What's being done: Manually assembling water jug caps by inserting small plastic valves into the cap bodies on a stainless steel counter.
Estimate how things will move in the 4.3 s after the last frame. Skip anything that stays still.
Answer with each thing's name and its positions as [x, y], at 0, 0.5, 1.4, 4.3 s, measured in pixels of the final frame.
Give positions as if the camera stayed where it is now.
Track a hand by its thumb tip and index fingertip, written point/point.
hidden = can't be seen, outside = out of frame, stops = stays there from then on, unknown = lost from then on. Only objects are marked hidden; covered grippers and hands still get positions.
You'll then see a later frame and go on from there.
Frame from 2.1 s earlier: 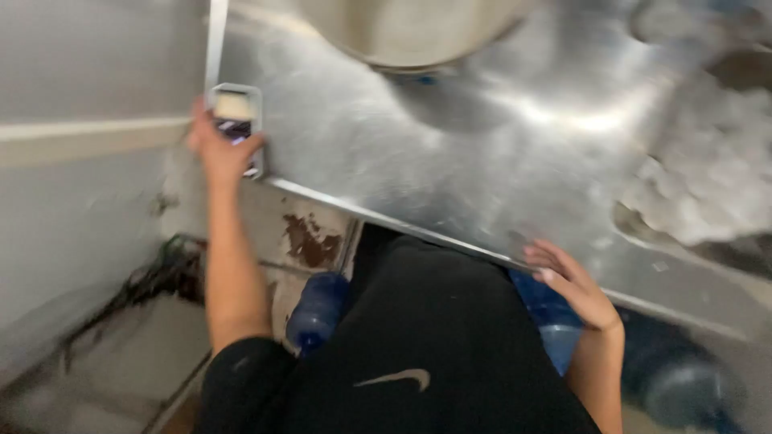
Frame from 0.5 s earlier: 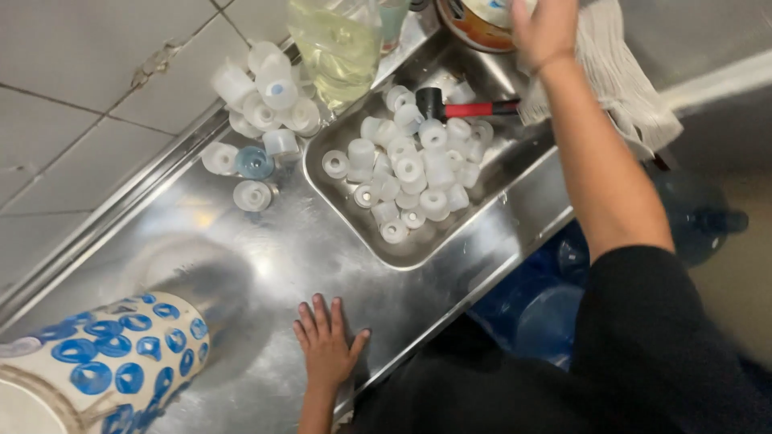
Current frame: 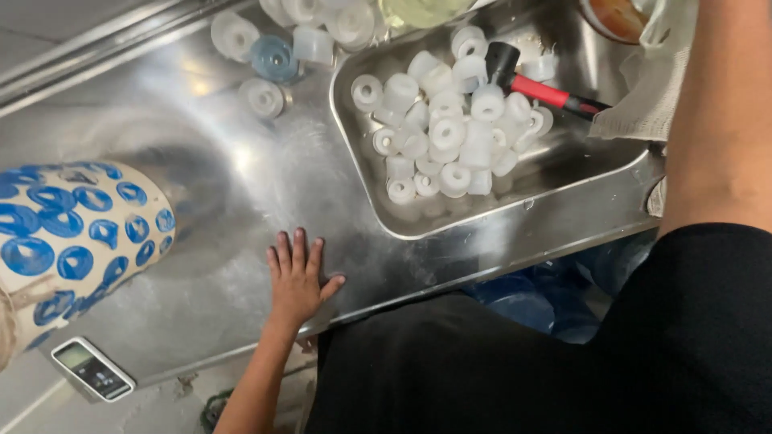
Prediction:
white plastic jug cap: hidden hidden [312, 209] [256, 253]
left hand: [345, 281]/[319, 238] [347, 273]/[319, 231] [273, 208]/[278, 199] [273, 257]/[253, 261]

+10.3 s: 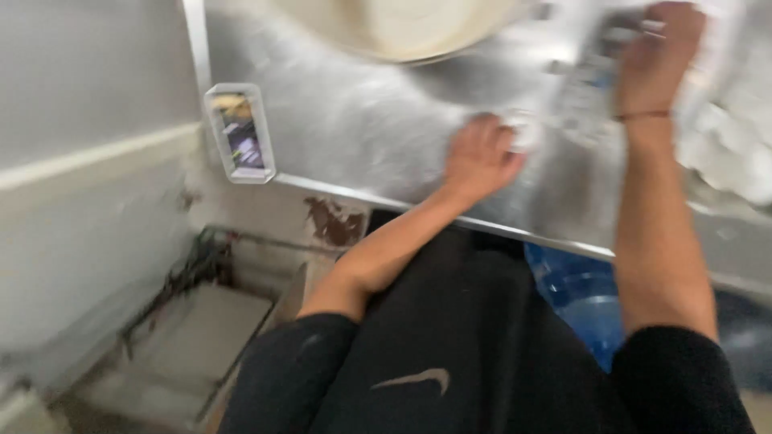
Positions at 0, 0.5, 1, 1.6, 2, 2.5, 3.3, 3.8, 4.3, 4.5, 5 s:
white plastic jug cap: [519, 130] [524, 131] [529, 140] [519, 139] [528, 136] [518, 133] [518, 133] [518, 133] [518, 133] [519, 129] [438, 176]
left hand: [523, 155]/[508, 135] [522, 155]/[508, 127] [527, 161]/[514, 136] [526, 159]/[530, 135] [531, 166]/[530, 132] [273, 133]/[198, 112] [263, 131]/[205, 112] [264, 129]/[204, 110] [503, 163]/[531, 103] [516, 157]/[535, 117] [409, 164]/[440, 151]

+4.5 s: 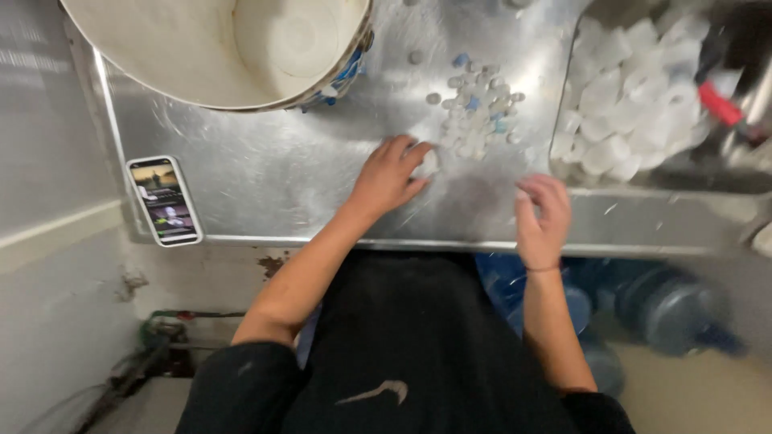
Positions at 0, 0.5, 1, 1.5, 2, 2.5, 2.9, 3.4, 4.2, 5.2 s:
white plastic jug cap: [425, 162] [361, 212] [383, 217] [347, 256] [352, 281] [207, 118] [313, 9] hidden hidden hidden
white plastic jug cap: hidden hidden hidden hidden hidden hidden hidden hidden [566, 182] [364, 239]
left hand: [426, 185]/[430, 149] [329, 206]/[355, 191] [371, 207]/[382, 221] [358, 244]/[362, 260] [373, 299]/[341, 271] [290, 330]/outside [458, 178]/[457, 165] [500, 199]/[498, 187] [580, 218]/[587, 138] [365, 230]/[376, 241]
right hand: [522, 192]/[521, 184] [413, 41]/[406, 36] [385, 249]/[388, 234] [341, 279]/[342, 246] [367, 274]/[374, 255] [467, 267]/[472, 252] [532, 214]/[534, 204] [488, 96]/[492, 79] [571, 198]/[554, 192] [359, 269]/[376, 246]

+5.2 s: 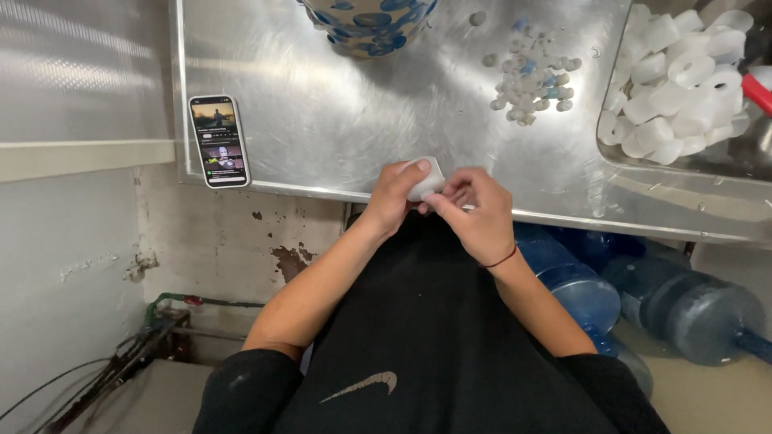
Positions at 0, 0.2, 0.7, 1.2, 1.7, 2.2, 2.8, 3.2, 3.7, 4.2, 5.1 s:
white plastic jug cap: [425, 178] [412, 183] [453, 171] outside hidden hidden hidden hidden hidden hidden hidden
white plastic jug cap: hidden hidden hidden hidden [652, 102] [484, 157] [431, 165] [417, 185] [449, 170] outside hidden
small blue plastic valve: [520, 27] [520, 27] [520, 27] [520, 27] [520, 27] [510, 25] [490, 70] [473, 108] [445, 170] outside hidden
left hand: [429, 166]/[435, 183] [426, 170]/[428, 192] [474, 191]/[437, 154] [533, 105]/[506, 94] [581, 182]/[572, 158] [507, 168]/[483, 144] [426, 146]/[437, 168] [424, 163]/[434, 188] [471, 169]/[440, 147] [540, 26]/outside [609, 150]/[610, 90]
right hand: [426, 196]/[443, 177] [411, 200]/[416, 159] [467, 184]/[477, 152] [610, 161]/[609, 149] [641, 125]/[637, 123] [502, 32]/[514, 22] [440, 191]/[439, 183] [419, 194]/[418, 159] [462, 171]/[466, 146] [590, 165]/[584, 159] [654, 81]/[664, 65]

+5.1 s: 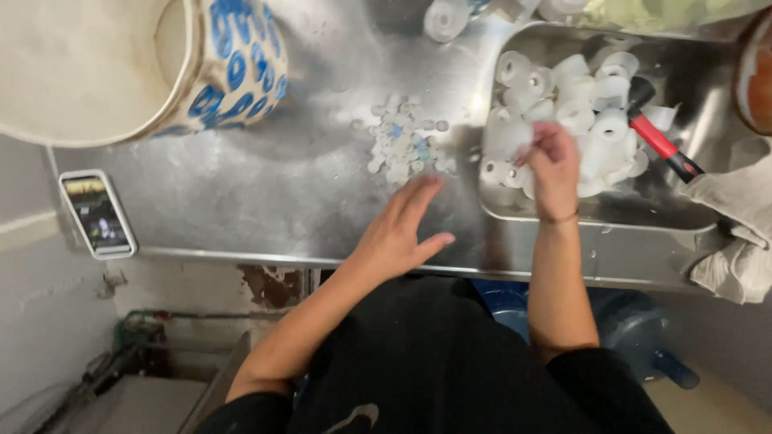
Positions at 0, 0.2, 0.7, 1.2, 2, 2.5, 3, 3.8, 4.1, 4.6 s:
white plastic jug cap: [511, 139] [395, 210] [302, 234] [294, 253] outside hidden hidden hidden hidden hidden
white plastic jug cap: hidden hidden hidden hidden hidden [546, 146] [430, 194] [311, 224] [319, 234] [262, 270]
left hand: [451, 236]/[441, 182] [425, 224]/[397, 180] [289, 231]/[320, 233] [283, 235]/[304, 259] [106, 289]/outside [362, 268]/[358, 246] [421, 224]/[403, 185] [292, 211]/[326, 215] [306, 213]/[321, 242] [262, 252]/[291, 257]
right hand: [517, 149]/[527, 133] [427, 174]/[423, 162] [417, 129]/[414, 119] [275, 281]/[292, 234] [344, 263]/[347, 247] [535, 154]/[546, 146] [451, 201]/[452, 206] [375, 170]/[370, 163] [306, 258]/[320, 230] [242, 284]/[241, 264]

